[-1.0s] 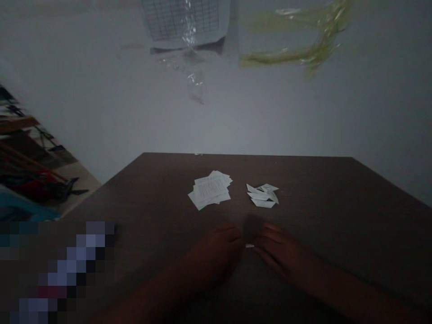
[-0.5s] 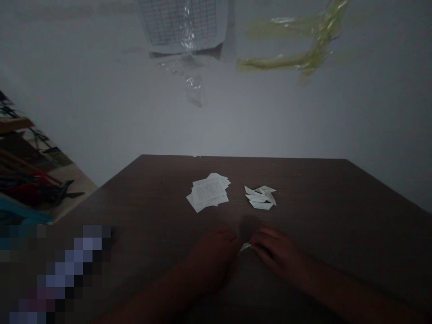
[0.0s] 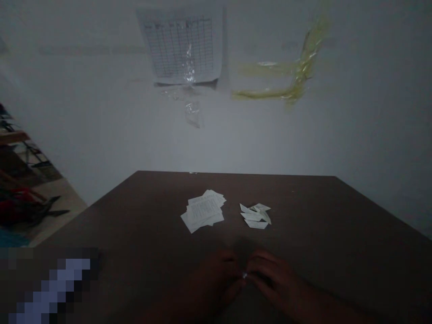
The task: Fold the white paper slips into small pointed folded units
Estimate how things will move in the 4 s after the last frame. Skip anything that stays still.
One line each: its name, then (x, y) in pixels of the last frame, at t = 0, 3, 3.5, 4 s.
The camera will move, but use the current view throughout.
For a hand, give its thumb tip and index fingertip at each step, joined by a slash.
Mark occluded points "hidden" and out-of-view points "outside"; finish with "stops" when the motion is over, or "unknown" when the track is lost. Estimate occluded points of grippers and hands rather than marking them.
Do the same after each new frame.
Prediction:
right hand: (246, 275)/(242, 280) (246, 288)/(239, 279) (243, 282)/(240, 276) (250, 275)/(244, 270)

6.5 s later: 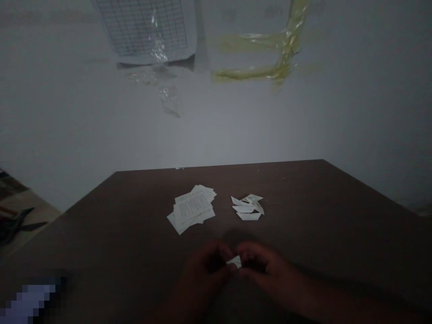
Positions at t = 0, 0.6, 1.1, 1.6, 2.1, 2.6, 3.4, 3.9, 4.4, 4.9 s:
small folded white paper boat: (235, 262) (239, 266) (239, 270) (238, 266) (239, 279) (236, 250) (235, 264) (236, 264) (236, 262) (236, 259)
right hand: (233, 273)/(233, 267) (234, 269)/(244, 281) (237, 277)/(242, 284) (239, 273)/(247, 280) (234, 273)/(240, 283) (242, 247)/(249, 257) (242, 278)/(232, 278) (241, 274)/(239, 278) (236, 262)/(253, 258) (236, 253)/(247, 252)

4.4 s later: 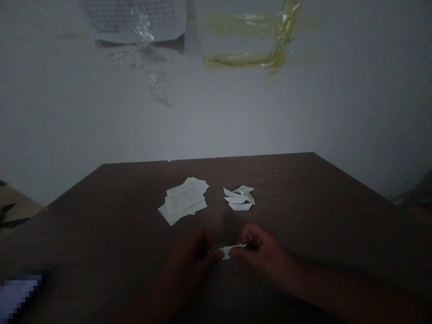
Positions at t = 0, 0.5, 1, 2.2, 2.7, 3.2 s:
small folded white paper boat: (227, 251) (227, 249) (228, 255) (230, 264) (231, 267) (223, 252)
left hand: (217, 250)/(209, 254) (219, 246)/(217, 251) (216, 266)/(221, 271) (218, 284)/(233, 258) (222, 290)/(235, 271) (203, 259)/(216, 261)
right hand: (227, 251)/(243, 247) (226, 243)/(238, 242) (230, 252)/(227, 248) (230, 271)/(226, 254) (230, 267)/(226, 254) (233, 268)/(222, 263)

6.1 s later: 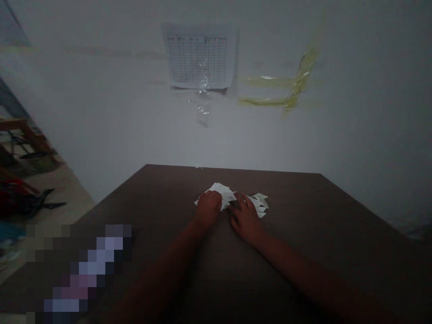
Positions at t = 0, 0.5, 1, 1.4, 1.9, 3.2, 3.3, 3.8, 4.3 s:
white printed paper slip: (220, 194) (223, 197) (226, 196) (228, 197) (232, 199) (249, 224) (249, 224) (246, 225) (246, 229)
left hand: (223, 203)/(223, 199) (219, 212)/(229, 208) (221, 209)/(229, 206) (220, 204)/(227, 203) (221, 211)/(230, 208) (241, 264)/(253, 260) (240, 262)/(252, 259) (237, 253)/(245, 258) unknown
right hand: (233, 217)/(228, 208) (240, 217)/(229, 211) (239, 213)/(230, 208) (237, 212)/(228, 206) (245, 212)/(239, 213) (252, 244)/(243, 232) (253, 241)/(245, 230) (252, 237)/(243, 226) (250, 249)/(238, 235)

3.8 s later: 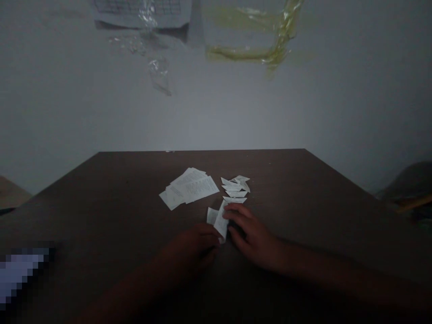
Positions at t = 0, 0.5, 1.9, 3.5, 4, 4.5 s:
white printed paper slip: (219, 221) (218, 228) (219, 233) stops
right hand: (229, 231)/(218, 220) (226, 246)/(212, 231) (225, 255)/(210, 244) (225, 256)/(210, 244) (225, 256)/(207, 244) (223, 263)/(206, 245)

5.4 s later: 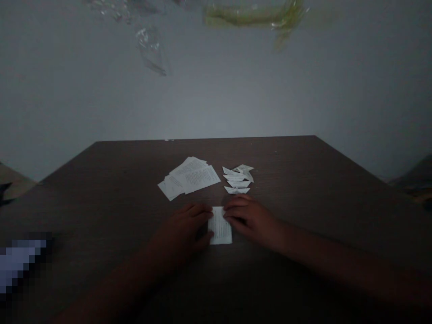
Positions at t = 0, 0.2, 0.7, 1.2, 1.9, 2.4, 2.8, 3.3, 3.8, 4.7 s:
left hand: (208, 232)/(216, 221) (208, 232)/(216, 221) (205, 233)/(215, 219) (212, 242)/(216, 219) stops
right hand: (225, 220)/(219, 222) (226, 222)/(222, 219) (230, 245)/(223, 221) (229, 227)/(228, 219) (231, 217)/(235, 210) (233, 212)/(239, 209) (228, 240)/(235, 231) (231, 221)/(239, 218) (229, 233)/(237, 227) (235, 204)/(239, 207)

